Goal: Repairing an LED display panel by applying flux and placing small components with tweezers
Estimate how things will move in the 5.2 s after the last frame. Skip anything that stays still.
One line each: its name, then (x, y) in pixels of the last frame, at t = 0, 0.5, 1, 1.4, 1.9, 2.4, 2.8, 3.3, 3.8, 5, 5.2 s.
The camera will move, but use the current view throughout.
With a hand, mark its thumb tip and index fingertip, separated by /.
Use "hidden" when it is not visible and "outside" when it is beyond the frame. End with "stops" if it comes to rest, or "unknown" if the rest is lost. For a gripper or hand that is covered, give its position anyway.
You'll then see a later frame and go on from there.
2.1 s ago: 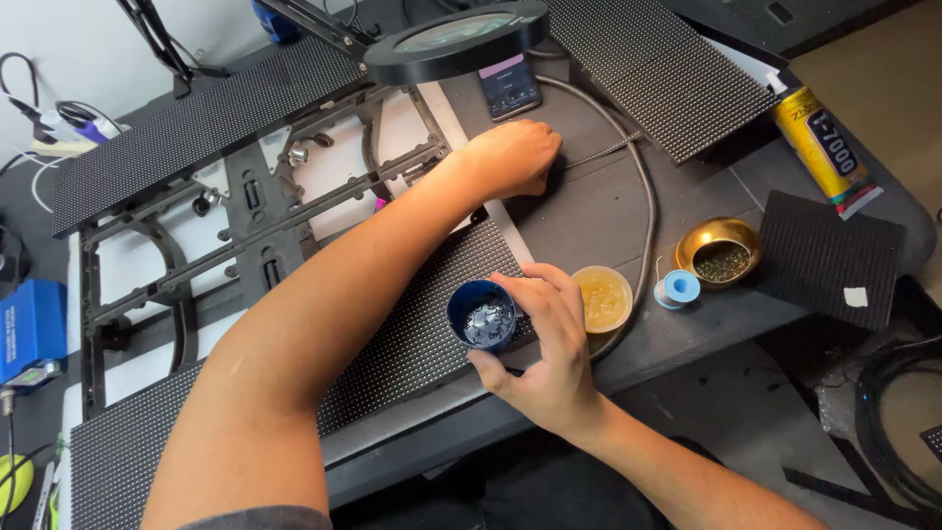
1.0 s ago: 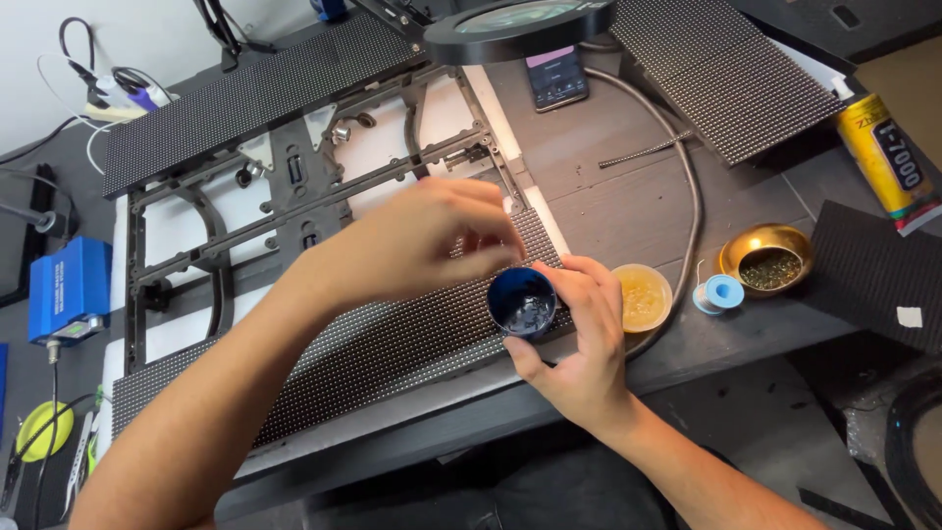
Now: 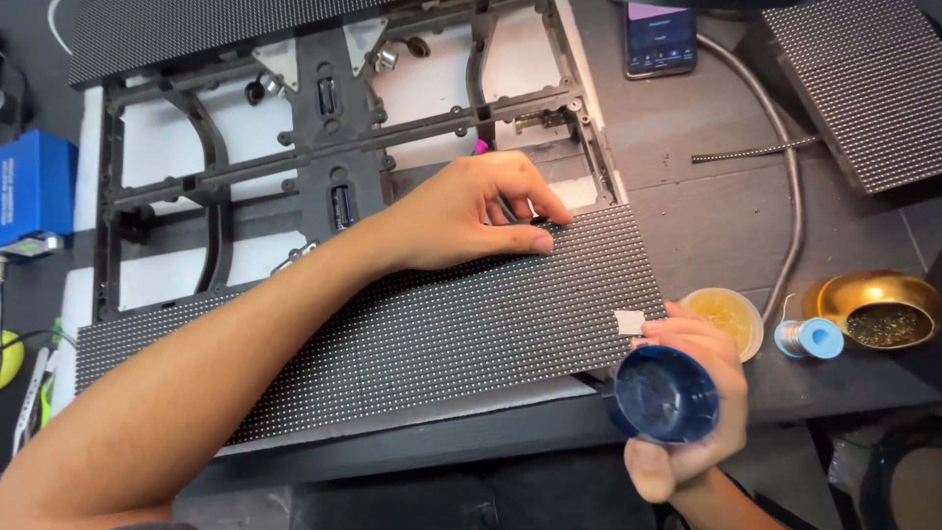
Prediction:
small blue cup: (662, 395) (698, 408) (704, 403) (707, 411) (698, 420) (660, 381) (633, 368) (672, 377) stops
left hand: (551, 248)/(567, 224) (537, 299)/(580, 228) (508, 328)/(579, 223) (529, 298)/(583, 221) (461, 113)/(548, 124) (541, 201)/(548, 177) (659, 215)/(647, 210) (656, 138)/(653, 153) (675, 153)/(705, 152) (665, 118)/(648, 85) (668, 135)/(669, 139)
right hand: (645, 439)/(672, 352) (707, 465)/(696, 362) (717, 462)/(700, 353) (724, 476)/(699, 358) (712, 473)/(694, 369) (648, 457)/(669, 343) (619, 412)/(654, 328) (662, 421)/(693, 330) stops

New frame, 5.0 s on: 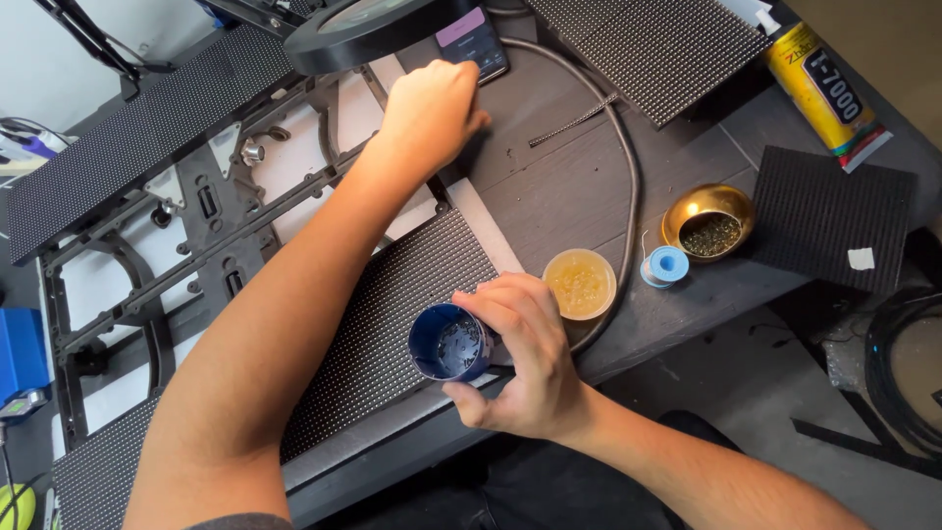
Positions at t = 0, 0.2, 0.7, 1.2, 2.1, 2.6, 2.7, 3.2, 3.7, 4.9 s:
left hand: (485, 118)/(457, 97) (484, 133)/(488, 135) (490, 139)/(488, 151) (494, 147)/(487, 149) (449, 273)/(447, 277) (441, 354)/(418, 352) (422, 343)/(426, 343) (473, 139)/(467, 149) (486, 141)/(484, 147) (443, 215)/(441, 229)

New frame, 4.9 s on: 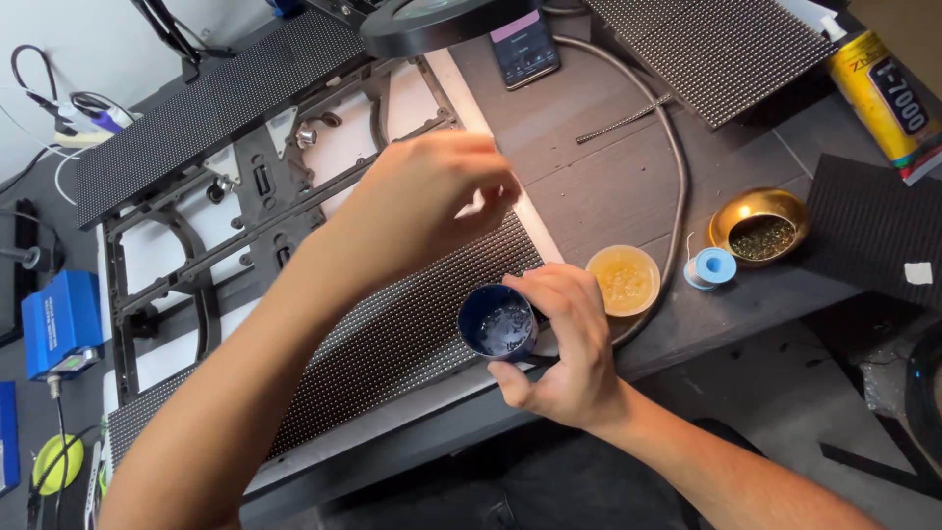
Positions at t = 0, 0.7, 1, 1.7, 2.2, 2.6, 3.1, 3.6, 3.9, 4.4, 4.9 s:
small blue cup: (497, 322) (511, 312) (510, 316) (501, 323) (512, 317) (513, 315) (514, 331) (518, 324) (516, 322) (508, 317) (510, 315)
left hand: (506, 199)/(502, 213) (546, 141)/(542, 137) (571, 125)/(554, 112) (513, 268)/(508, 283) (542, 157)/(538, 151) (561, 170)/(549, 152) (521, 246)/(519, 239) (500, 315)/(473, 315) (528, 328)/(485, 315) (566, 142)/(550, 152) (565, 154)/(563, 152)
right hand: (491, 359)/(513, 283) (509, 351)/(523, 271) (506, 354)/(523, 276) (496, 356)/(518, 283) (511, 357)/(525, 276) (510, 353)/(527, 275) (503, 362)/(526, 294) (499, 355)/(519, 283) (506, 353)/(519, 281) stops

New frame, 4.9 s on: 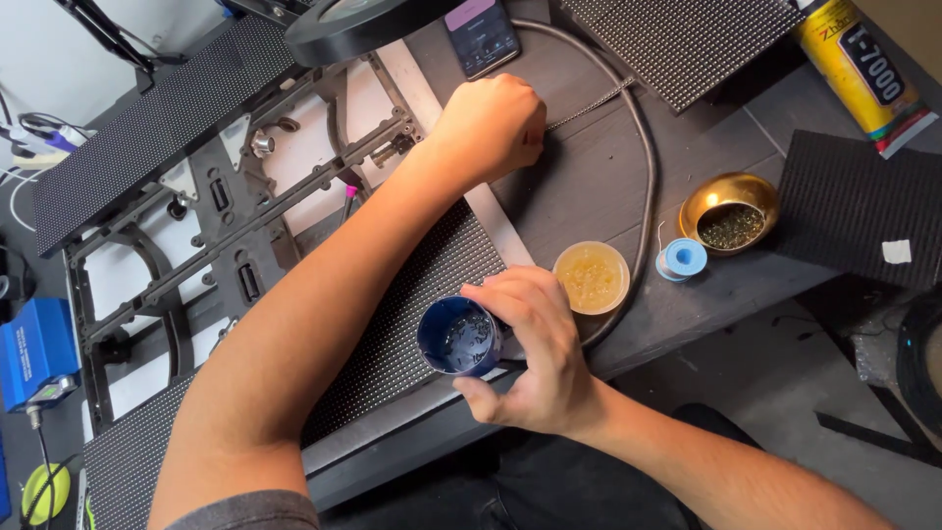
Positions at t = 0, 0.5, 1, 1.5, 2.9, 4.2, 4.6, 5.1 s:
small blue cup: (458, 336) (460, 338) (456, 339) (456, 339) (450, 340) (464, 249) (580, 169) (570, 177)
left hand: (528, 147)/(526, 145) (510, 124)/(497, 123) (494, 118)/(484, 124) (518, 136)/(508, 110) (486, 122)/(470, 121) (472, 277)/(456, 216) (581, 208)/(583, 147) (461, 266)/(433, 173)
right hand: (457, 379)/(470, 293) (455, 383)/(471, 297) (450, 385)/(463, 301) (450, 385)/(463, 301) (442, 388)/(457, 304) (441, 389)/(476, 309) (434, 378)/(442, 348) (443, 354)/(441, 352)

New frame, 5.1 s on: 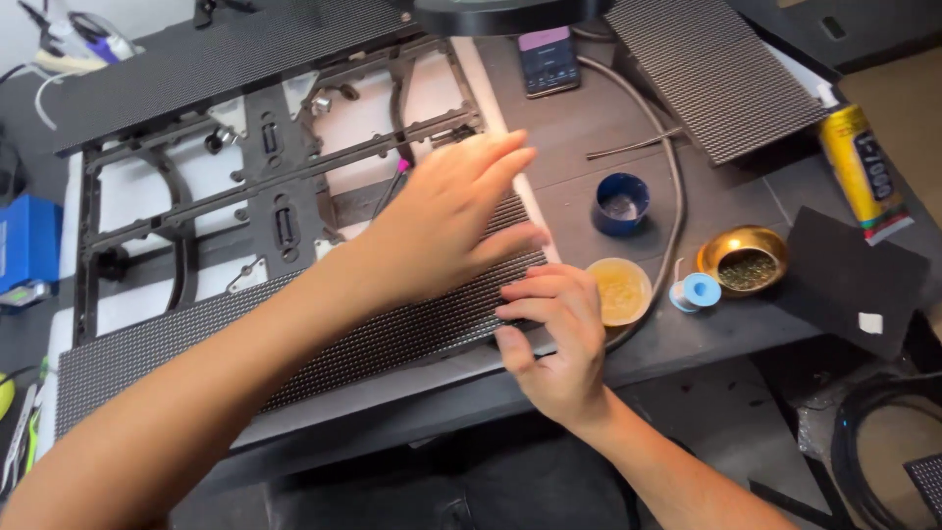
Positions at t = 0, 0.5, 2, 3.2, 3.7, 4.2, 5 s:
left hand: (541, 240)/(529, 155) (363, 397)/(300, 278) (322, 394)/(244, 291) (464, 344)/(432, 262) (466, 341)/(434, 259) (455, 326)/(432, 262) (461, 342)/(426, 261)
right hand: (505, 318)/(503, 315) (538, 337)/(551, 247) (439, 333)/(454, 315) (555, 304)/(552, 278) (559, 301)/(553, 277) (561, 307)/(550, 273) (555, 301)/(550, 255)

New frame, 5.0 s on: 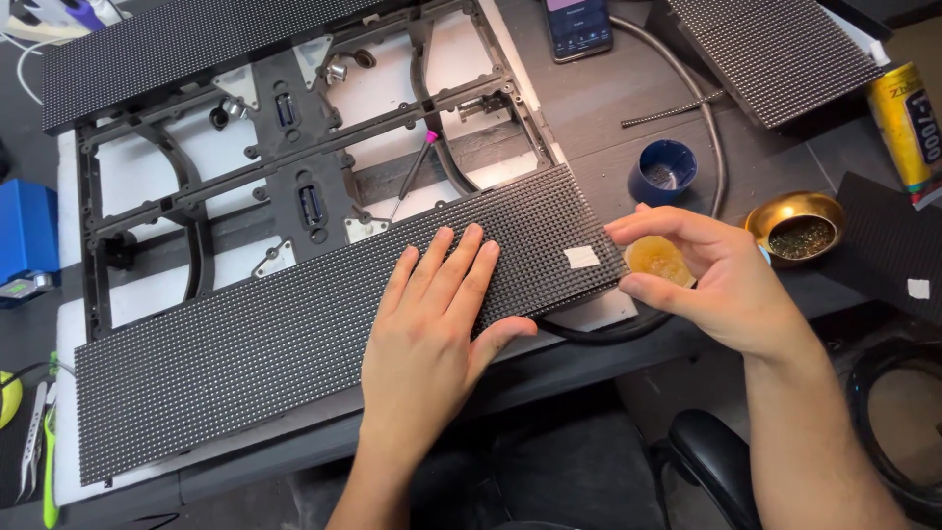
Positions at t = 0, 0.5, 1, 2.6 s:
black mesh LED mask with white tape: (537, 240) (535, 233) (526, 219) outside
left hand: (535, 330)/(492, 245) (529, 341)/(481, 254) (512, 336)/(449, 266) outside
right hand: (626, 283)/(620, 235) (629, 277)/(625, 231) (625, 284)/(632, 233) (587, 255)/(580, 236)

